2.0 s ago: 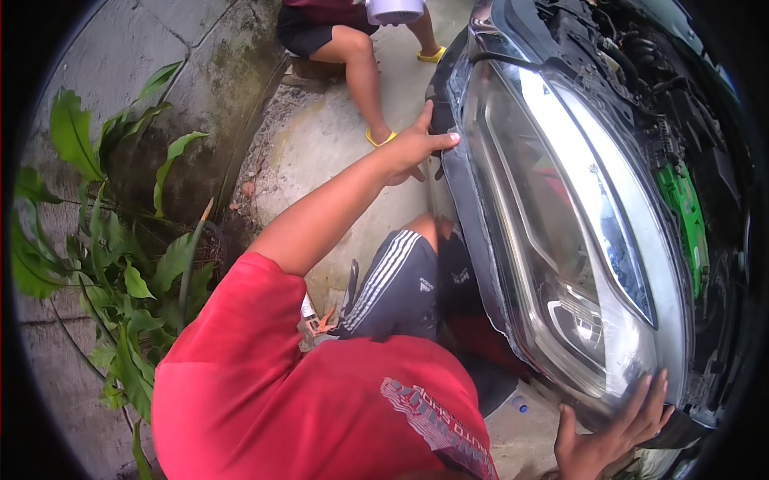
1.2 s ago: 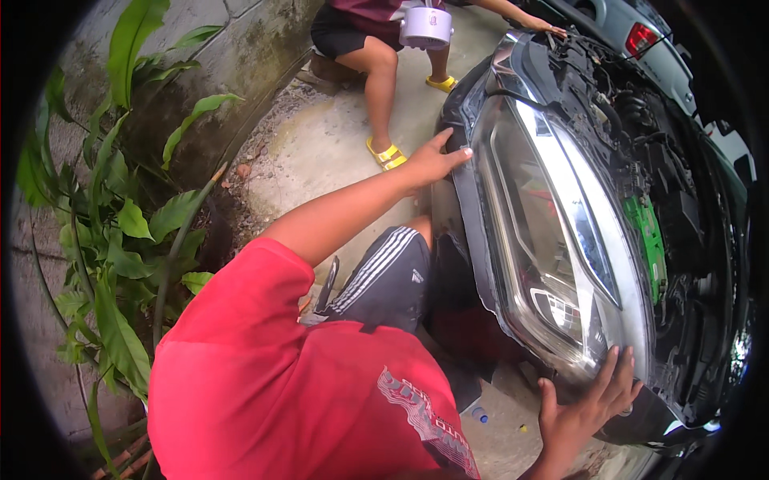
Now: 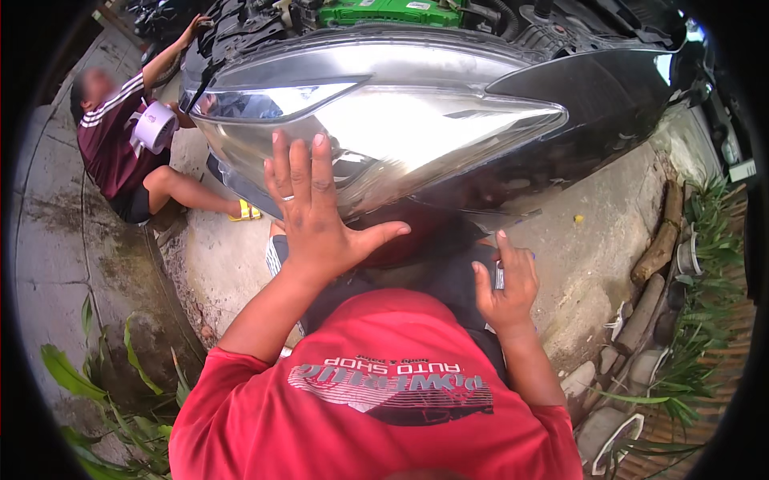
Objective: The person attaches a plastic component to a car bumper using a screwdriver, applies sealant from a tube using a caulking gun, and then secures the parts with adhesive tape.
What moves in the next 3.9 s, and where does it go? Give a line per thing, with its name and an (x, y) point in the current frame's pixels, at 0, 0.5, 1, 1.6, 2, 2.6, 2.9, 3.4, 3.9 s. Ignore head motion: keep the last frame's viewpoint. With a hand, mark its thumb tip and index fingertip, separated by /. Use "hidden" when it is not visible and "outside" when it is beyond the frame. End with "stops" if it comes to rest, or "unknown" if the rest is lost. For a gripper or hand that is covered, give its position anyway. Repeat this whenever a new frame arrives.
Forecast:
left hand: (403, 228)/(321, 134) (373, 177)/(307, 66) (208, 85)/(188, 50) (220, 177)/(213, 177) (191, 171)/(185, 171) (199, 122)/(189, 129) (196, 122)/(185, 124) (383, 206)/(341, 71) (410, 200)/(398, 82)
right hand: (472, 267)/(504, 225) (450, 260)/(466, 203) (461, 259)/(480, 205) (465, 262)/(490, 208) (468, 262)/(493, 208) (462, 262)/(490, 212) (467, 264)/(488, 209) (456, 262)/(473, 206) (446, 265)/(463, 209)

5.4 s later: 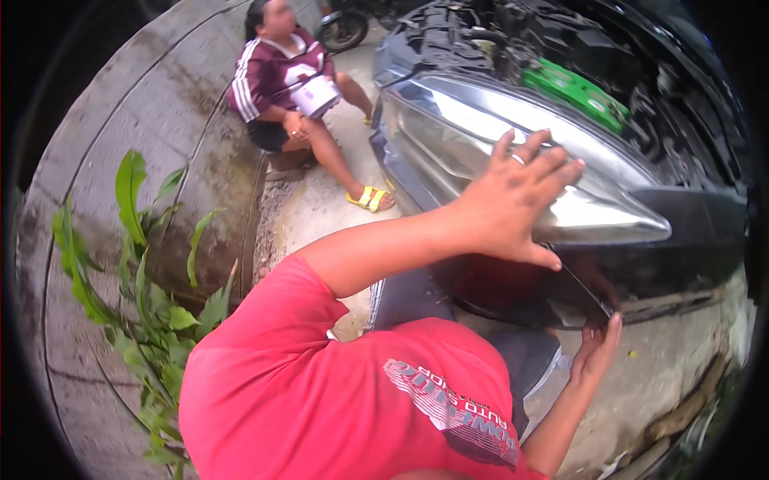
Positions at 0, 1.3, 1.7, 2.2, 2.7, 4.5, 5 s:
black car front bumper: (493, 286) (439, 233) (460, 230) (466, 236) (457, 247) (425, 240) (416, 238)
left hand: (552, 263)/(576, 163) (587, 250)/(591, 162) (600, 247)/(600, 169) (620, 271)/(621, 241) (574, 308)/(571, 297) (483, 206)/(463, 187) (465, 184)/(449, 170)
right hand: (618, 315)/(611, 304) (599, 338)/(590, 315) (607, 321)/(607, 315) (631, 87)/(639, 77) (623, 102)/(634, 102) (596, 109)/(607, 112) unknown

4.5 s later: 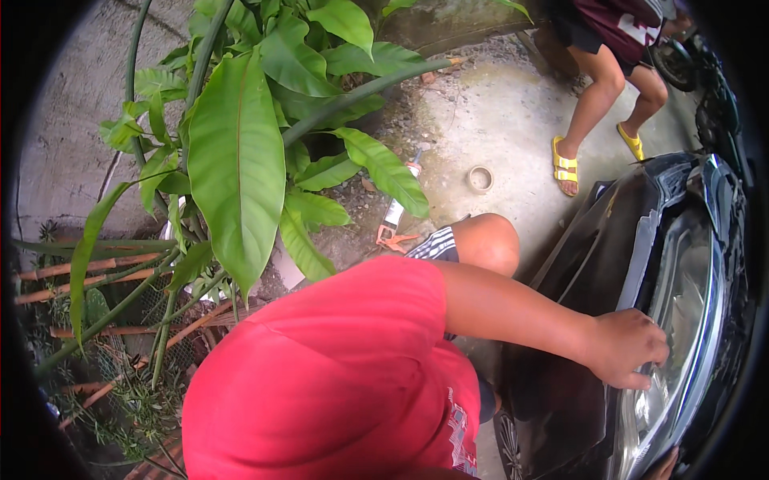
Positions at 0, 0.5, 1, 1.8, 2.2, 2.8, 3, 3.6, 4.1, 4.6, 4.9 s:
black car front bumper: (577, 288) (569, 273) (573, 269) (573, 338) (564, 341) (551, 320) (553, 329) (558, 336) (554, 328) (548, 329) (551, 334)
left hand: (636, 389)/(650, 363) (651, 363)/(661, 338) (662, 330)/(666, 306) (590, 260)/(604, 281) (592, 260)/(603, 283) (583, 253)/(595, 277) (580, 257)/(592, 279) (593, 255)/(586, 278) (596, 253)/(581, 275) (588, 247)/(576, 267) (593, 252)/(576, 270)

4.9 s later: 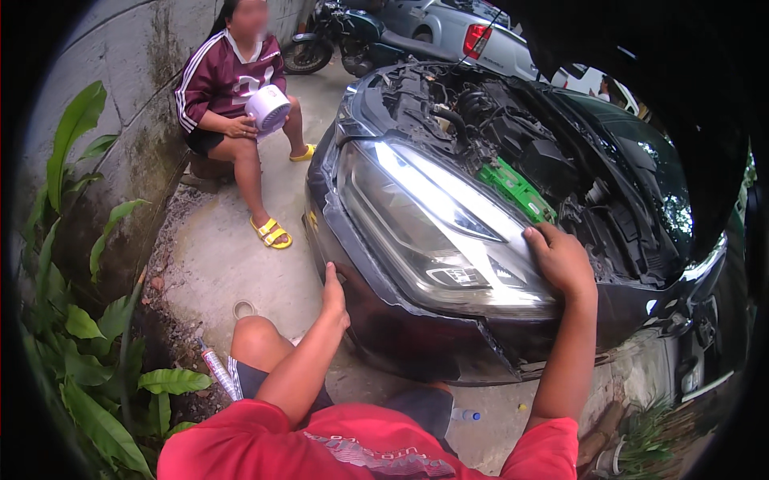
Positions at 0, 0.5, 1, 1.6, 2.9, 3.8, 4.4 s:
black car front bumper: (382, 324) (389, 320) (391, 317) (398, 306) (378, 323) (388, 320) (387, 319)
right hand: (530, 230)/(538, 231) (534, 231)/(540, 231) (535, 228)/(541, 228) (545, 222)/(546, 226) (532, 226)/(539, 228) stops

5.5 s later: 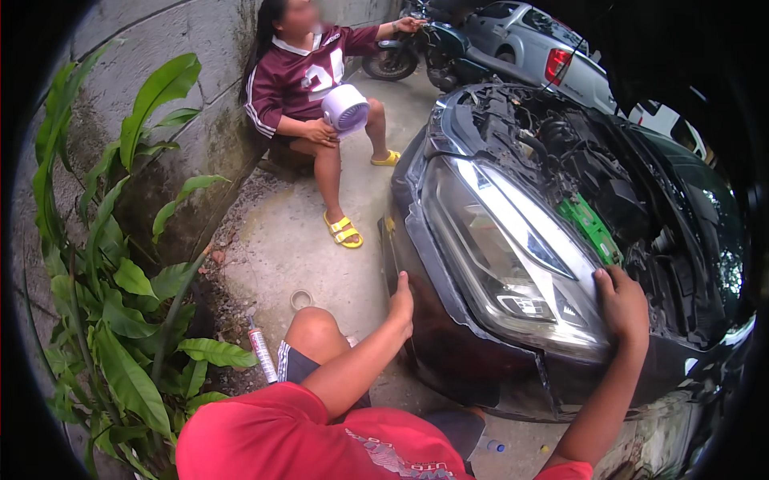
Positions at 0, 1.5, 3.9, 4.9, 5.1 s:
orange caulking gun with sealant tube: (261, 353) hidden (266, 358) (535, 266) (658, 359)
black car front bumper: (445, 336) (450, 331) (455, 358) stops
left hand: (402, 271)/(414, 289) (508, 383)/(532, 348) (284, 366)/(262, 365) (453, 173)/(441, 117) (665, 170)/(661, 168)
right hand: (602, 271)/(610, 270) (616, 275)/(628, 260) (637, 295)/(641, 290) (610, 317)/(634, 297) (603, 366)/(667, 329)

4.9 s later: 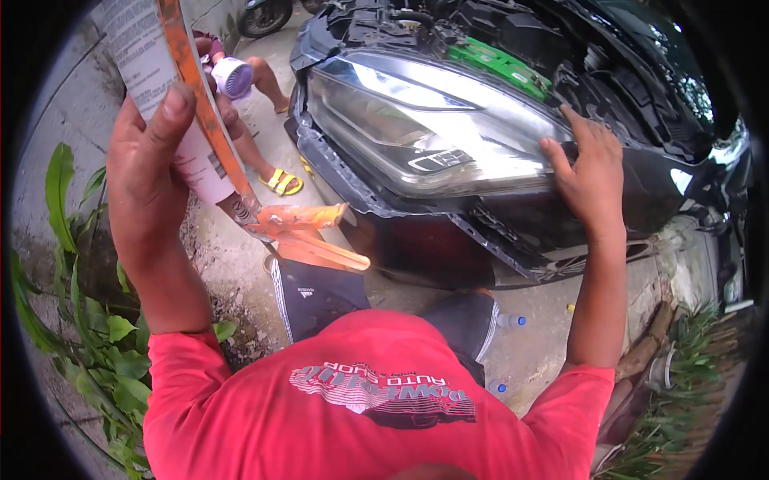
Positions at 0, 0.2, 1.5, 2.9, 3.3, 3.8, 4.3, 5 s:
orange caulking gun with sealant tube: (183, 114) (395, 64) (597, 343) (533, 332) (514, 325) (499, 323) (510, 320) (511, 324)
left hand: (184, 90)/(202, 51) outside (523, 116)/(502, 71) (521, 84)/(486, 73) (520, 79)/(476, 82) (522, 78)/(481, 76) stops
right hand: (548, 140)/(570, 111) (552, 194)/(607, 116) (580, 432)/(579, 413) (537, 417)/(534, 401) (517, 407)/(517, 400) (502, 402)/(513, 388) (511, 404)/(517, 388) (513, 405)/(522, 392)

